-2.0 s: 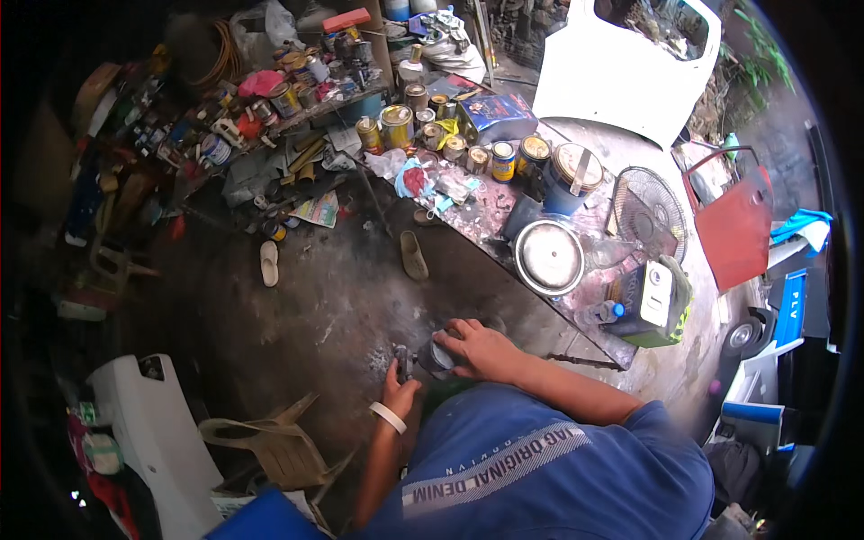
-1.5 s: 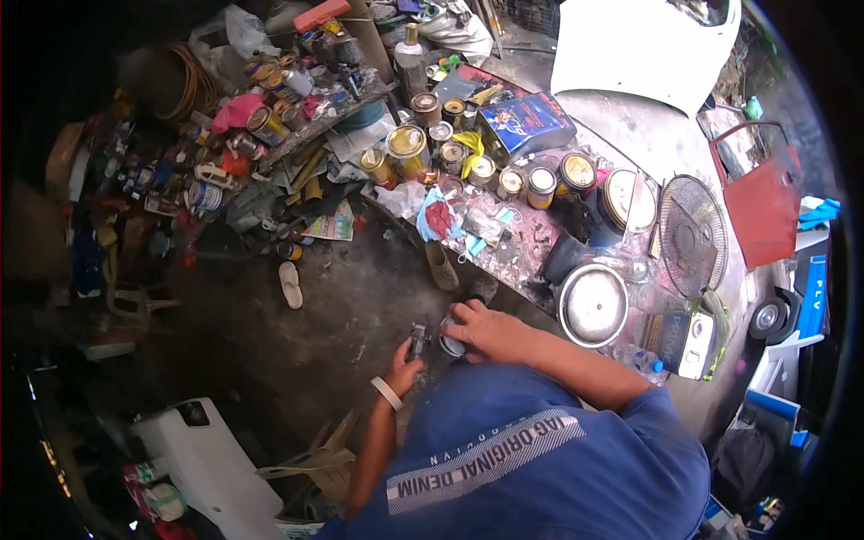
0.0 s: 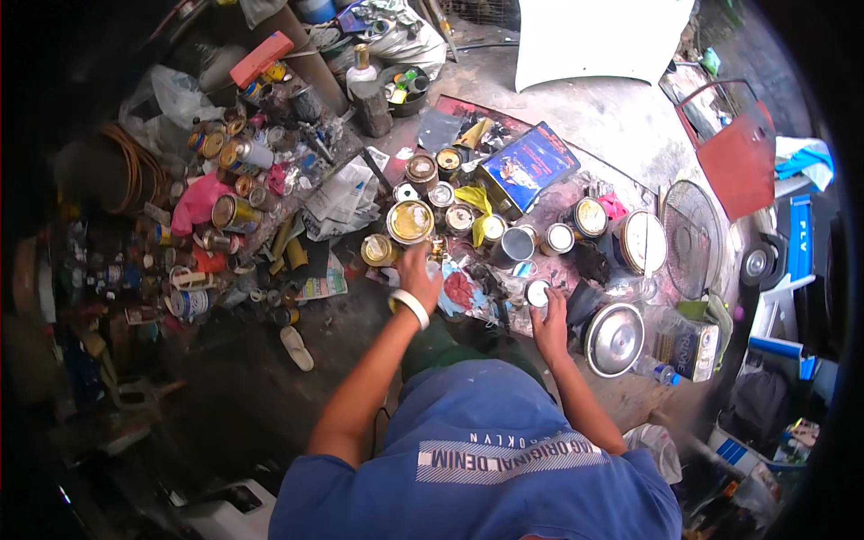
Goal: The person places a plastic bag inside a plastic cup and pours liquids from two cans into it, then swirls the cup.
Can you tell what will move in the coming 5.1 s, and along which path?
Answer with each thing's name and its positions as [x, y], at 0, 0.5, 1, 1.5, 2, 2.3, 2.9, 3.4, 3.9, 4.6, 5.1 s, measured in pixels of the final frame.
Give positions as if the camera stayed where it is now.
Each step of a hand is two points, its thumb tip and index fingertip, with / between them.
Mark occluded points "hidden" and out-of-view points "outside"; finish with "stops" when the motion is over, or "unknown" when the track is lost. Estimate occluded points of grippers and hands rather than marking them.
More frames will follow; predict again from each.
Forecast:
paint can lid with white underside: [409, 220] [415, 220] [411, 218] [408, 222] [340, 217] [373, 267] [545, 328] stops
paint-stained thin plastic sheet: [413, 279] [413, 279] [413, 279] [413, 279] [413, 279] [413, 279] [413, 279] [413, 279] [413, 279] [419, 333] [457, 358]
left hand: [440, 276]/[426, 246] [418, 252]/[418, 204] [412, 246]/[416, 203] [410, 244]/[407, 208] [321, 214]/[335, 204] [343, 253]/[384, 252] [533, 309]/[544, 332] [459, 317]/[455, 313] [396, 284]/[397, 275] [380, 344]/[399, 331] [405, 353]/[403, 341]
right hand: [534, 310]/[548, 291] [506, 347]/[531, 332] [519, 346]/[542, 332] [527, 336]/[547, 317] [514, 337]/[532, 313] [500, 358]/[519, 336] [544, 416]/[564, 403] [540, 405]/[544, 398] [552, 400]/[556, 392] [459, 341]/[453, 314] [476, 345]/[476, 341]

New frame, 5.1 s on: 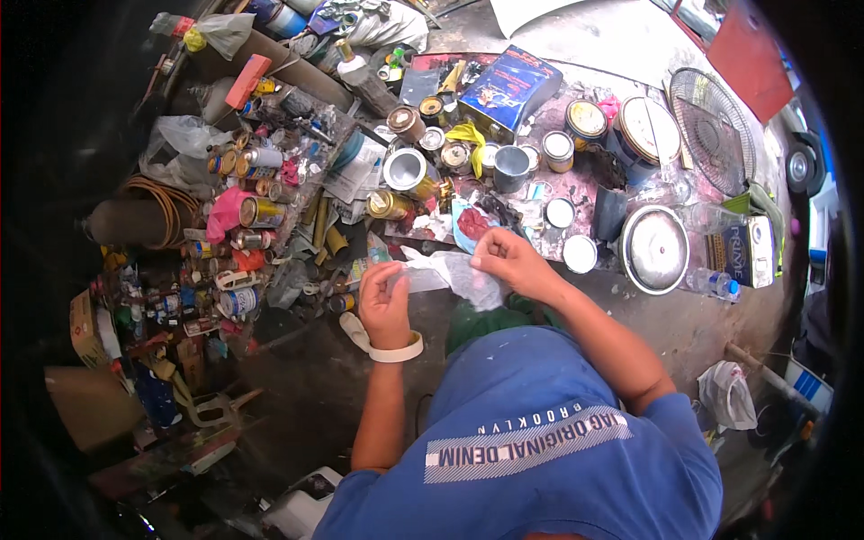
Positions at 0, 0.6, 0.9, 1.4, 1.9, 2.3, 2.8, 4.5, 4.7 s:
paint-stained thin plastic sheet: [454, 275] [485, 286] [494, 292] [496, 293] [444, 233] [419, 170] [427, 170] [550, 119] [547, 90]
left hand: [405, 281]/[399, 267] [421, 290]/[429, 284] [434, 302]/[444, 289] [434, 288]/[447, 264] [396, 229]/[406, 202] [389, 164]/[402, 148] [398, 167]/[412, 148] [539, 132]/[542, 112] [550, 133]/[548, 114]
right hand: [475, 261]/[477, 258] [539, 287]/[510, 271] [557, 296]/[524, 269] [566, 305]/[540, 288] [503, 258]/[481, 226] [447, 186]/[440, 165] [451, 181]/[446, 160] [550, 130]/[546, 106] [555, 101]/[561, 83]

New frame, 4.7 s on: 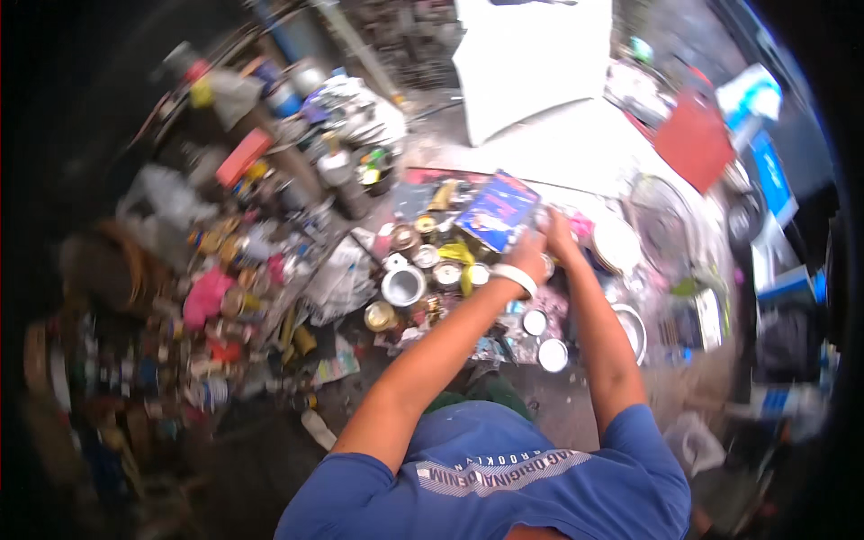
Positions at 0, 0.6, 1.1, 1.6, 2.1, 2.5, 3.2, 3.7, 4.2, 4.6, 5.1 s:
left hand: [545, 261]/[543, 243] [427, 440]/[415, 439] [381, 468]/[386, 464] [366, 480]/[372, 477] [339, 454]/[348, 449] [319, 442]/[330, 439] [326, 493]/[332, 487] [321, 527]/[324, 522] [248, 518]/[255, 516] [216, 505]/[225, 504] [179, 464]/[188, 462]
right hand: [547, 229]/[552, 212] [450, 369]/[437, 352] [380, 421]/[365, 409] [346, 423]/[338, 411] [261, 352]/[252, 345] [215, 322]/[207, 322] [206, 449]/[205, 450] [141, 449]/[131, 442] [102, 374]/[96, 357] [99, 372]/[92, 357] [131, 436]/[120, 424]

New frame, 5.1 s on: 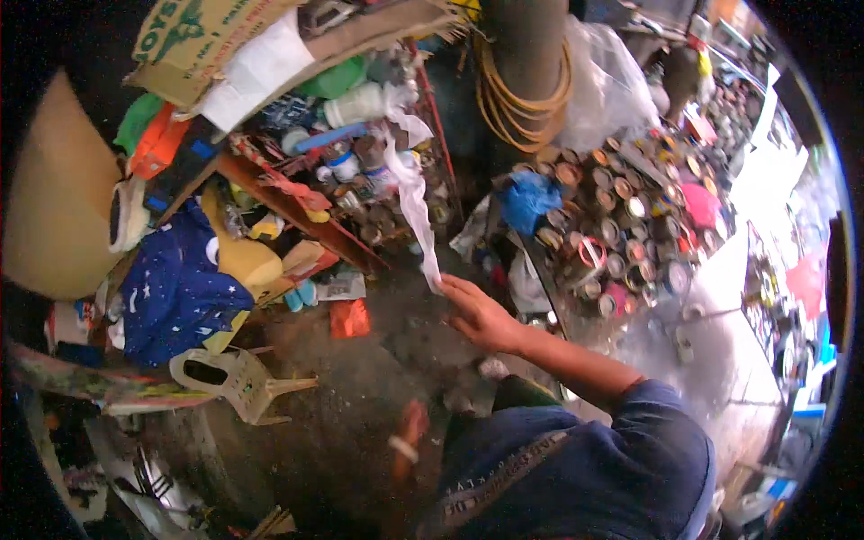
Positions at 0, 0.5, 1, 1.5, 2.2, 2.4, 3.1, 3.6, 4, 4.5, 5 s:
translucent white plastic bag: [412, 202] [493, 366] [600, 412] [659, 436] [617, 470] [647, 465] [607, 476] [609, 476] [636, 443] [671, 459] [701, 462]
left hand: [412, 391]/[418, 388] [487, 319]/[497, 318] [593, 407]/[609, 404] [660, 414]/[667, 408] [625, 458]/[622, 454] [577, 426]/[573, 423] [376, 86]/[372, 81] [395, 123]/[365, 103] [454, 308]/[443, 299] [652, 450]/[662, 438] [702, 460]/[700, 458]
right hand: [452, 318]/[439, 281] [516, 454]/[513, 439] [596, 434]/[590, 423] [670, 441]/[663, 435] [636, 457]/[628, 463] [685, 453]/[680, 453] [637, 458]/[630, 459] [644, 451]/[636, 453] [665, 436]/[660, 431] [692, 465]/[690, 457] [705, 473]/[699, 467]

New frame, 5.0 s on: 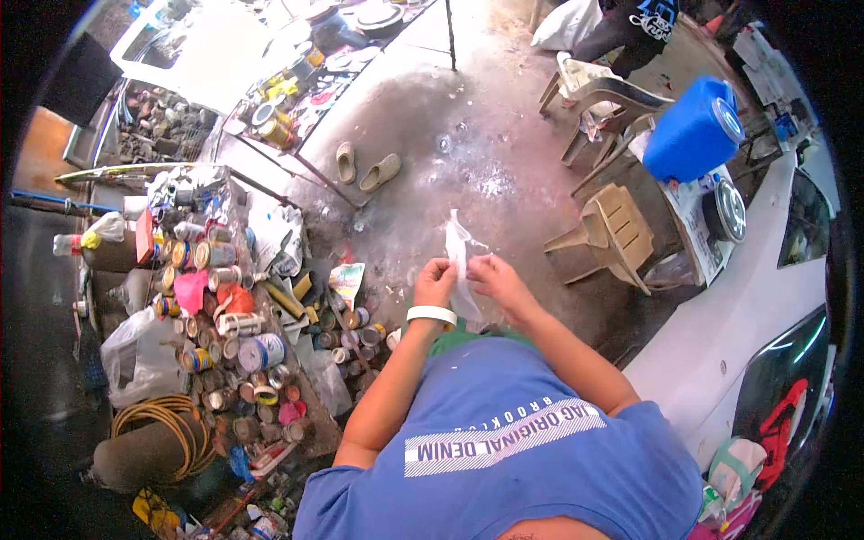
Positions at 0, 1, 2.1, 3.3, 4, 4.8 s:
translucent white plastic bag: [460, 266] [367, 108] [331, 84] [311, 81] [310, 77] [306, 74]
left hand: [456, 267]/[456, 265] [355, 112]/[356, 114] [314, 95]/[312, 99] [310, 91]/[301, 91] [318, 70]/[291, 80] [316, 81]/[297, 78]
right hand: [476, 260]/[471, 260] [379, 102]/[379, 105] [330, 72]/[329, 77] [325, 66]/[317, 69] [331, 71]/[322, 74] [309, 72]/[308, 76]

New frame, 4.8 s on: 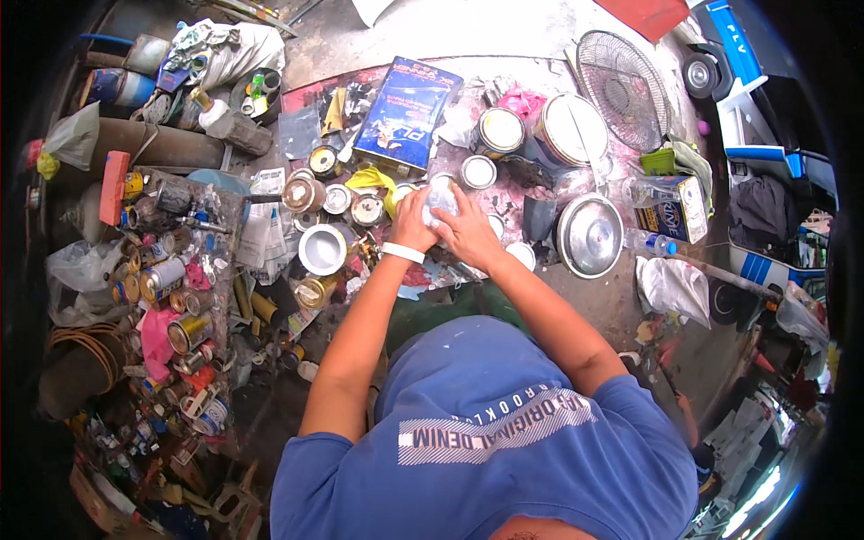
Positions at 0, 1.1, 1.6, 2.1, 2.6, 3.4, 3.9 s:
translucent white plastic bag: [440, 202] [432, 206] [435, 197] [437, 204] [436, 203] [444, 244] [329, 337]
gray plastic cup: [440, 211] [435, 214] [435, 205] [437, 209] [437, 208] [444, 252] [320, 351]
left hand: [439, 222]/[426, 183] [454, 230]/[420, 185] [446, 220]/[418, 187] [443, 219]/[420, 187] [445, 218]/[421, 186] [459, 264]/[425, 221] [358, 345]/[295, 327]
right hand: [439, 228]/[436, 212] [419, 182]/[419, 182] [432, 219]/[433, 199] [433, 227]/[434, 208] [433, 215]/[432, 206] [456, 269]/[451, 251] [382, 262]/[385, 217]

